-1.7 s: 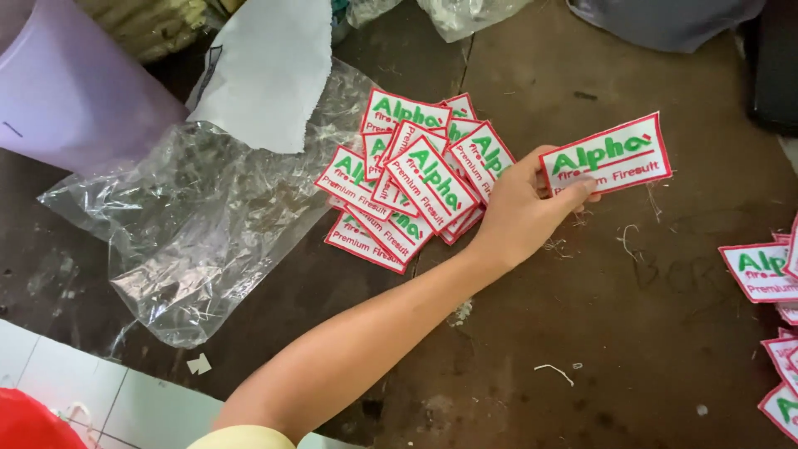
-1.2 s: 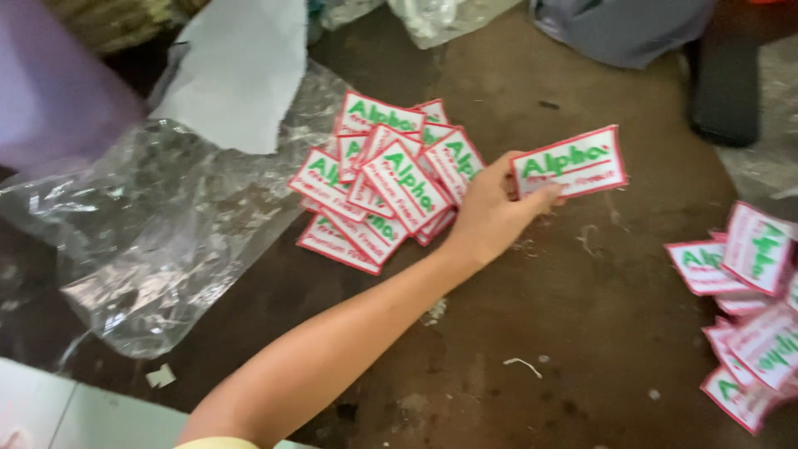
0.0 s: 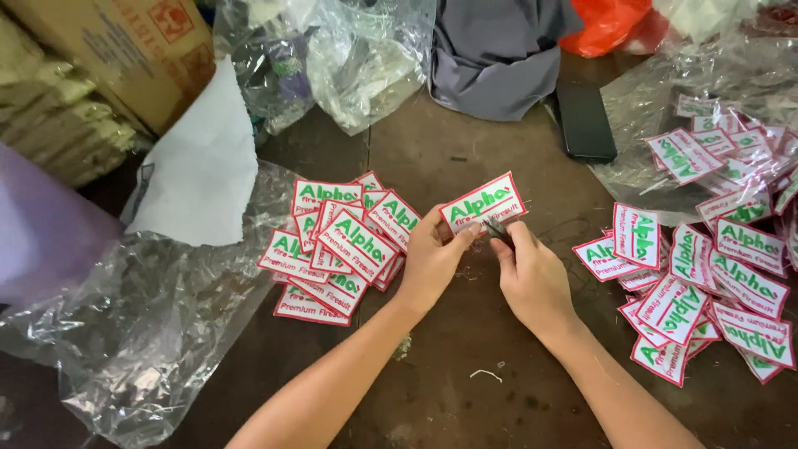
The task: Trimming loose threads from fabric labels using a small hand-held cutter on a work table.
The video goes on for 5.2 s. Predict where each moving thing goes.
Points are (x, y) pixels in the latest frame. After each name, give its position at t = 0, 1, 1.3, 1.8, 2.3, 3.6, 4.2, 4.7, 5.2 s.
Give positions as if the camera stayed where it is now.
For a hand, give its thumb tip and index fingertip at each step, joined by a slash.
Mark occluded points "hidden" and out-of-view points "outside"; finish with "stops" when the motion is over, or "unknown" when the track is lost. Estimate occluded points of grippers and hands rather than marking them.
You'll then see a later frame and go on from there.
red-bordered Alpha fabric label: (483, 206) (483, 210) (486, 206) (495, 204) (494, 205) (490, 217) stops
left hand: (478, 226)/(470, 209) (456, 215)/(466, 207) (458, 217)/(465, 211) (475, 224)/(480, 216) (472, 222)/(476, 218) (462, 215)/(468, 218) (463, 217)/(470, 222) stops

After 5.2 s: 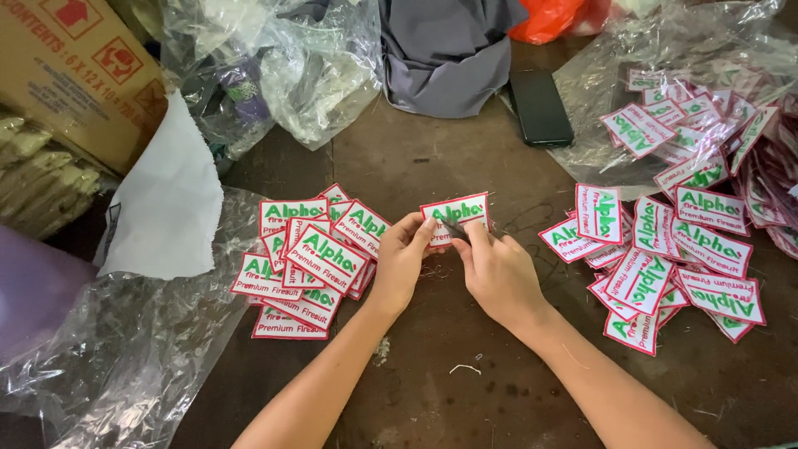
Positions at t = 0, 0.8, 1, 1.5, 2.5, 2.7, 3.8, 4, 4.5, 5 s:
small metal thread snips: (459, 232) (496, 227) (490, 228) (477, 229) (456, 240) (456, 239) (455, 231) stops
left hand: (433, 220)/(444, 220) (423, 219)/(432, 212) (441, 225)/(432, 209) (419, 215)/(433, 209) (415, 229)/(428, 222) (415, 228)/(427, 222) (423, 214)/(432, 211) (432, 216)/(439, 211) stops
right hand: (452, 244)/(467, 237) (478, 223)/(490, 225) (472, 227)/(480, 242) (463, 239)/(487, 215) (457, 254)/(465, 243) (456, 255)/(463, 245) (452, 247)/(468, 239) stops

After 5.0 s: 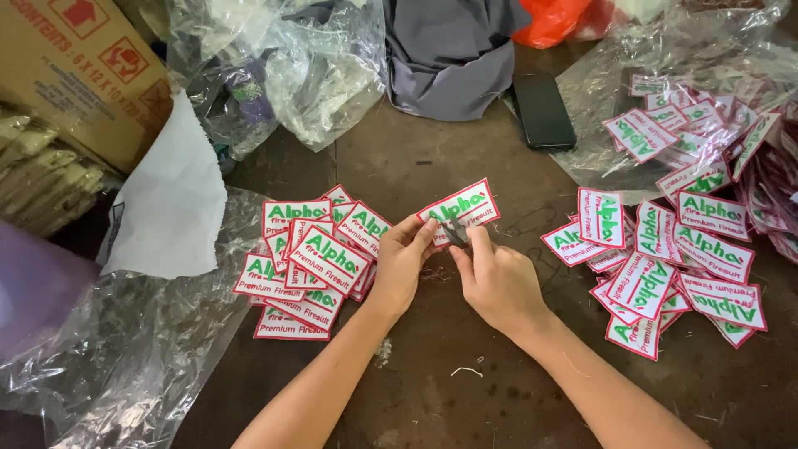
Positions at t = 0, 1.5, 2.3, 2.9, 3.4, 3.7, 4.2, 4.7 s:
red-bordered Alpha fabric label: (459, 212) (453, 213) (440, 221) (446, 221) (451, 222) stops
left hand: (433, 222)/(442, 216) (444, 221)/(443, 213) (433, 226)/(428, 210) (441, 229)/(434, 214) (449, 234)/(448, 218) (449, 232)/(450, 219) (447, 228)/(446, 217) (454, 234)/(452, 223)

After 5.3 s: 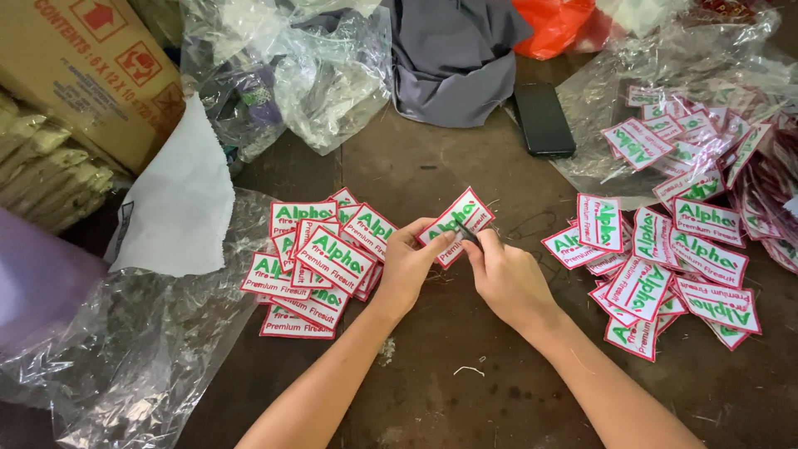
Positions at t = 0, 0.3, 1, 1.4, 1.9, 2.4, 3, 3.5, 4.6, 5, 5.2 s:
red-bordered Alpha fabric label: (456, 227) (446, 223) (436, 215) (431, 216) (456, 237) (462, 250) (460, 235) (441, 243) stops
small metal thread snips: (469, 233) (479, 229) (475, 230) (476, 230) (489, 221) (501, 232) (501, 233) (472, 242) stops
left hand: (456, 234)/(454, 223) (449, 229)/(443, 214) (430, 211)/(430, 212) (409, 209)/(422, 217) (442, 224)/(450, 214) (450, 227)/(451, 227) (456, 233)/(449, 220) (441, 234)/(442, 238) (437, 228)/(440, 233) (445, 230)/(448, 235) (444, 230)/(448, 235)
right hand: (466, 247)/(482, 249) (468, 241)/(486, 245) (466, 243)/(484, 242) (471, 240)/(483, 239) (481, 230)/(497, 224) (471, 236)/(500, 255) (487, 227)/(491, 232) (460, 250)/(480, 242) (462, 248)/(481, 254) stops

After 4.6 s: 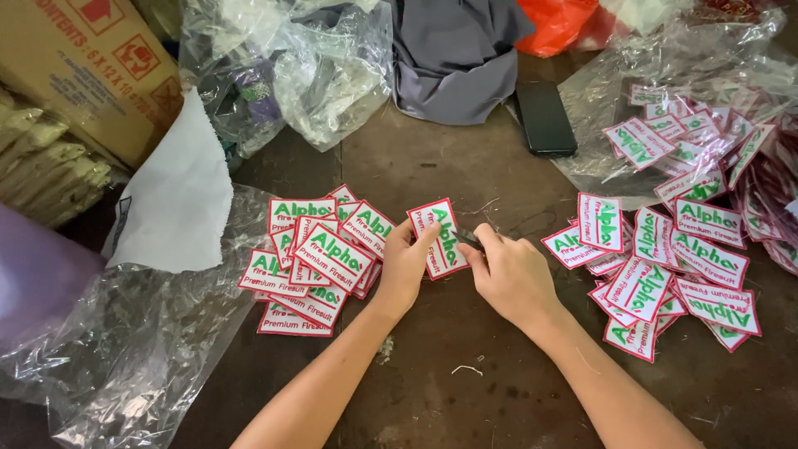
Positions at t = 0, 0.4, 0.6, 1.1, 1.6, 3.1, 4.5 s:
red-bordered Alpha fabric label: (439, 238) (443, 242) (442, 242) (437, 238) (456, 226) (461, 204) (281, 276)
small metal thread snips: (470, 239) (469, 236) (472, 236) (474, 238) (491, 226) (464, 229) (448, 218)
left hand: (437, 226)/(440, 231) (445, 228)/(448, 233) (444, 228)/(448, 233) (417, 222)/(432, 232) (443, 221)/(444, 211) (437, 217)/(440, 207) (606, 229)/(573, 204)
right hand: (462, 247)/(481, 253) (462, 246)/(481, 248) (464, 244)/(483, 252) (457, 246)/(475, 254) (484, 234)/(498, 218) (460, 248)/(476, 239) (505, 262)/(509, 258)

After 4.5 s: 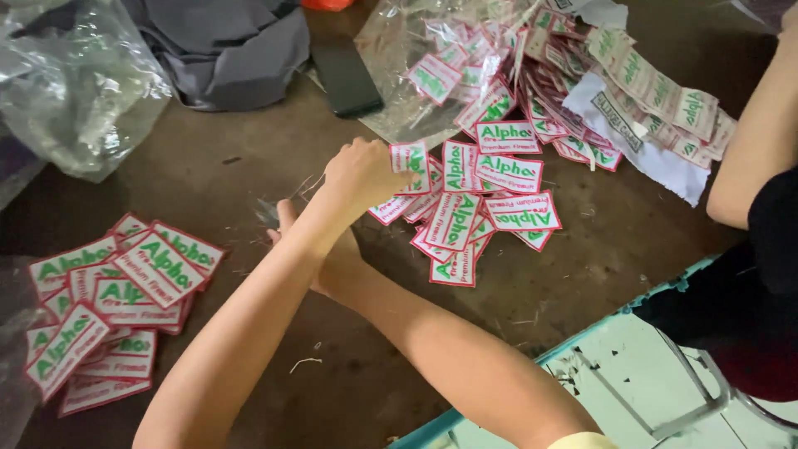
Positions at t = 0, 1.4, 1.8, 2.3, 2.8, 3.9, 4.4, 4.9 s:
red-bordered Alpha fabric label: (409, 167) (248, 237) (184, 266) (217, 258) (196, 255) (220, 256) (228, 255) (190, 255)
small metal thread snips: (269, 215) hidden (297, 226) (284, 239) (242, 255) stops
left hand: (410, 180)/(379, 163) (229, 261)/(251, 259) (193, 282)/(209, 271) (200, 272)/(213, 259) (214, 284)/(207, 259) (200, 273)/(224, 261) (209, 274)/(230, 265) (210, 286)/(198, 259)
right hand: (349, 239)/(350, 234) (284, 230)/(302, 224) (264, 236)/(271, 231) (262, 245)/(267, 244) (248, 271)/(254, 248) (247, 273)/(256, 260) stops

